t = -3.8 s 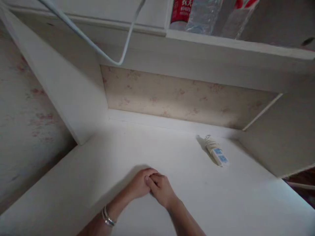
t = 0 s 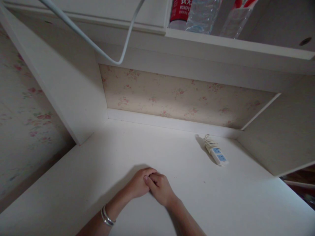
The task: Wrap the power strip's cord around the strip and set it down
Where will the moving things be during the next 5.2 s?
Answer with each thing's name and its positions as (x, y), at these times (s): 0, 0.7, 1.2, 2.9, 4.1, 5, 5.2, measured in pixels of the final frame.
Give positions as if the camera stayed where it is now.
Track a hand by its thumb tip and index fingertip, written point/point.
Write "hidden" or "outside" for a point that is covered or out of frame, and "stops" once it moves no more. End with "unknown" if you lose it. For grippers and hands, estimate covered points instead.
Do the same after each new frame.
white power strip with blue sockets and cord: (216, 153) (216, 153) (216, 153) (152, 158) (146, 160) (144, 160) (147, 162)
left hand: (151, 183)/(159, 179) (150, 183)/(160, 179) (156, 177)/(158, 174) (155, 168)/(155, 159) (143, 163)/(149, 160) (142, 163)/(147, 158) (144, 166)/(151, 162)
right hand: (146, 177)/(149, 189) (146, 177)/(149, 189) (179, 157)/(177, 158) (154, 167)/(157, 156) (173, 156)/(169, 161) (174, 154)/(171, 155) (165, 158)/(159, 159)

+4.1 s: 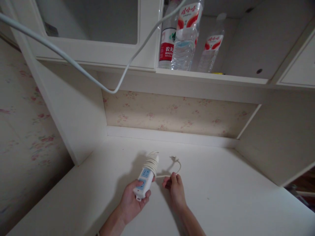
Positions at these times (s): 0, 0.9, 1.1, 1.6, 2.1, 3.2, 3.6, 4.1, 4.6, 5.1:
white power strip with blue sockets and cord: (146, 177) (144, 178) (148, 179) (154, 192) (150, 182) (152, 183) (156, 189) (149, 179) (152, 196) (146, 174)
left hand: (144, 181)/(150, 177) (143, 181)/(147, 176) (144, 184)/(151, 179) (147, 202)/(160, 194) (147, 188)/(155, 183) (145, 192)/(155, 185) (150, 199)/(158, 190) (143, 189)/(153, 183) (141, 207)/(156, 195) (142, 183)/(148, 177)
right hand: (173, 172)/(169, 178) (174, 169)/(171, 171) (165, 174)/(160, 176) (167, 178)/(165, 178) (187, 168)/(183, 166) (165, 174)/(161, 176) (190, 168)/(187, 166) (172, 170)/(168, 171) (185, 168)/(185, 166) (189, 169)/(183, 170)

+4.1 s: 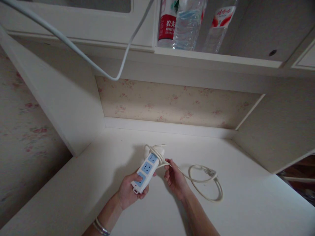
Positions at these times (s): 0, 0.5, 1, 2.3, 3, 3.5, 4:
white power strip with blue sockets and cord: (148, 169) (150, 185) (144, 164) (136, 161) (142, 189) (139, 191) (107, 149)
left hand: (142, 178)/(152, 172) (139, 194)/(155, 183) (141, 172)/(147, 166) (131, 171)/(142, 168) (129, 191)/(145, 185) (129, 193)/(139, 189) (109, 153)/(110, 149)
right hand: (171, 160)/(167, 160) (183, 158)/(183, 156) (187, 158)/(182, 160) (177, 159)/(178, 154) (183, 158)/(181, 155) (189, 159)/(186, 155) (171, 161)/(169, 160)

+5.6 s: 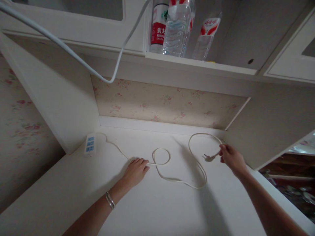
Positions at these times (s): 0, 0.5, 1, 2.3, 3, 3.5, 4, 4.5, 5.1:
left hand: (149, 166)/(149, 164) (137, 153)/(138, 157) (137, 154)/(138, 160) (146, 172)/(148, 174) (139, 174)/(149, 174) (137, 173)/(142, 176) (151, 179)/(148, 171) (150, 184)/(147, 179) (146, 178)/(149, 178)

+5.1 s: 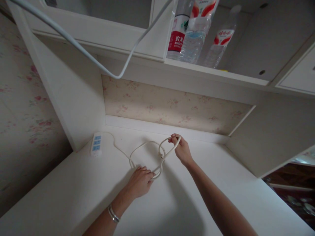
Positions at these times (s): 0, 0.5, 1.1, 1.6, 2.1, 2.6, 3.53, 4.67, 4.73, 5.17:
left hand: (152, 180)/(154, 180) (153, 178)/(153, 180) (153, 170)/(150, 173) (152, 170)/(151, 171) (150, 169)/(151, 167) (145, 163)/(144, 161) (153, 170)/(147, 172) unknown
right hand: (174, 137)/(171, 137) (168, 141)/(166, 141) (155, 157)/(152, 159) (154, 168)/(152, 160) (143, 161)/(141, 157) (185, 164)/(180, 160) (178, 168)/(175, 162) (221, 156)/(222, 160) (220, 154)/(221, 158) (194, 143)/(194, 142)

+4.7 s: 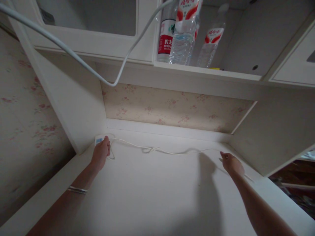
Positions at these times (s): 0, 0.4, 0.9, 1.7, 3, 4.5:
white power strip with blue sockets and cord: (99, 142) (99, 146) (95, 148) (96, 147) (97, 148) (94, 148)
right hand: (221, 153)/(223, 157) (192, 142)/(192, 141) (148, 164)/(146, 161) (179, 178)/(179, 183) (195, 165)/(195, 164) (137, 152)/(136, 153)

